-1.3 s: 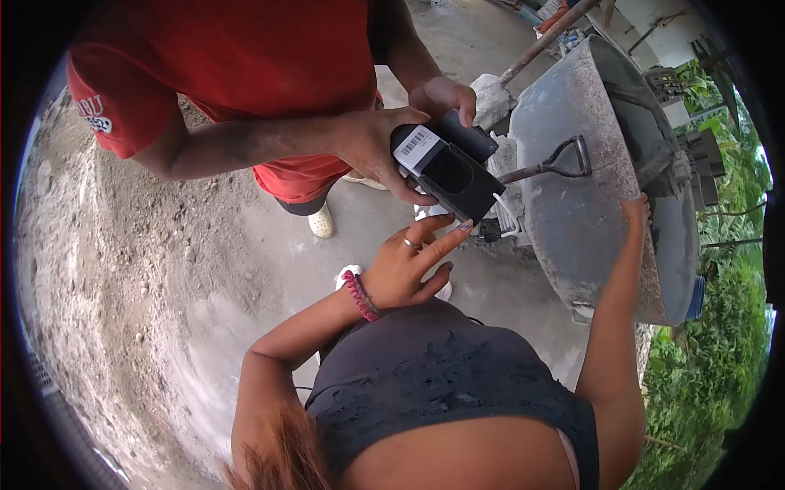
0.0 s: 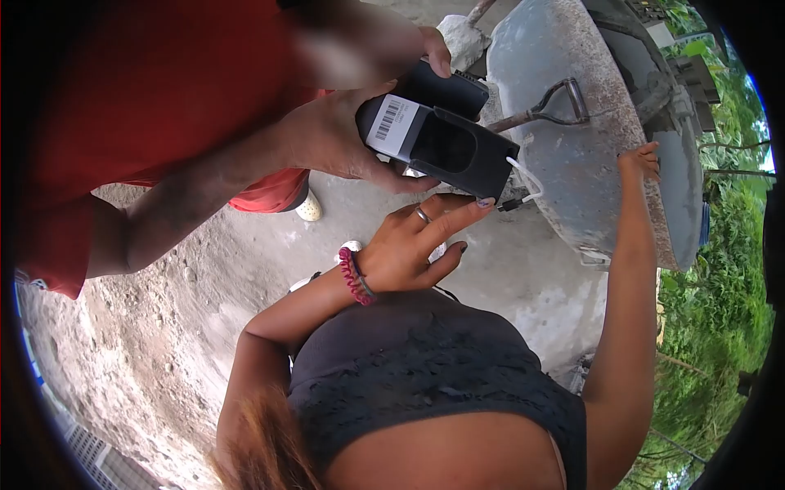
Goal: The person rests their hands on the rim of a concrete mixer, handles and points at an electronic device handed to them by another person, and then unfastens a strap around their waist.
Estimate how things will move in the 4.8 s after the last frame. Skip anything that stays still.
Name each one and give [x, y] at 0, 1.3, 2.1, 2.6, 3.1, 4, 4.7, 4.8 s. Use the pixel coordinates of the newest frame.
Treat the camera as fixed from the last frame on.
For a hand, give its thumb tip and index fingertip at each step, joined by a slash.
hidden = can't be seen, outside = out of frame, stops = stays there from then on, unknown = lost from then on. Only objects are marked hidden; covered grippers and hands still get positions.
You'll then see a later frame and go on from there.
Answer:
black electronic device with barcode label: [439, 147] [439, 7] [439, 7] hidden hidden hidden hidden hidden
left hand: [456, 248]/[482, 204] [476, 307]/[464, 280] [571, 294]/[569, 274] [592, 288]/[591, 280] [645, 323]/[650, 321] [676, 254]/[677, 252] stops
right hand: [626, 156]/[655, 142] [634, 166]/[652, 147] [561, 265]/[562, 257] [530, 358]/[523, 357] [548, 344]/[544, 343] [553, 314]/[551, 314] [533, 314]/[531, 315] [533, 315]/[530, 316]

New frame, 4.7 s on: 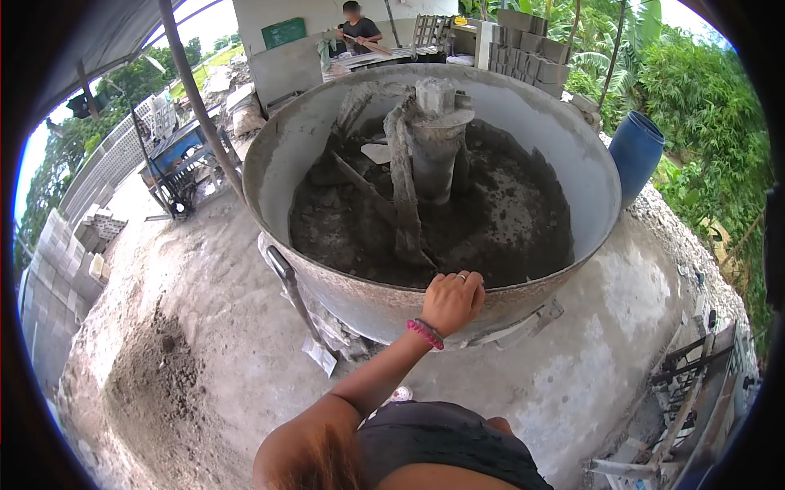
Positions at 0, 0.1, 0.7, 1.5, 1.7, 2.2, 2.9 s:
left hand: [478, 285]/[476, 283] [478, 286]/[476, 283] [478, 285]/[476, 284] [477, 284]/[477, 277] [478, 283]/[482, 269] [467, 290]/[498, 229] [566, 443]/[629, 443]
right hand: [482, 428]/[481, 431] [482, 429]/[481, 431] [487, 421]/[485, 424] [487, 421]/[486, 424] [491, 420]/[490, 425] [586, 389]/[592, 373] outside

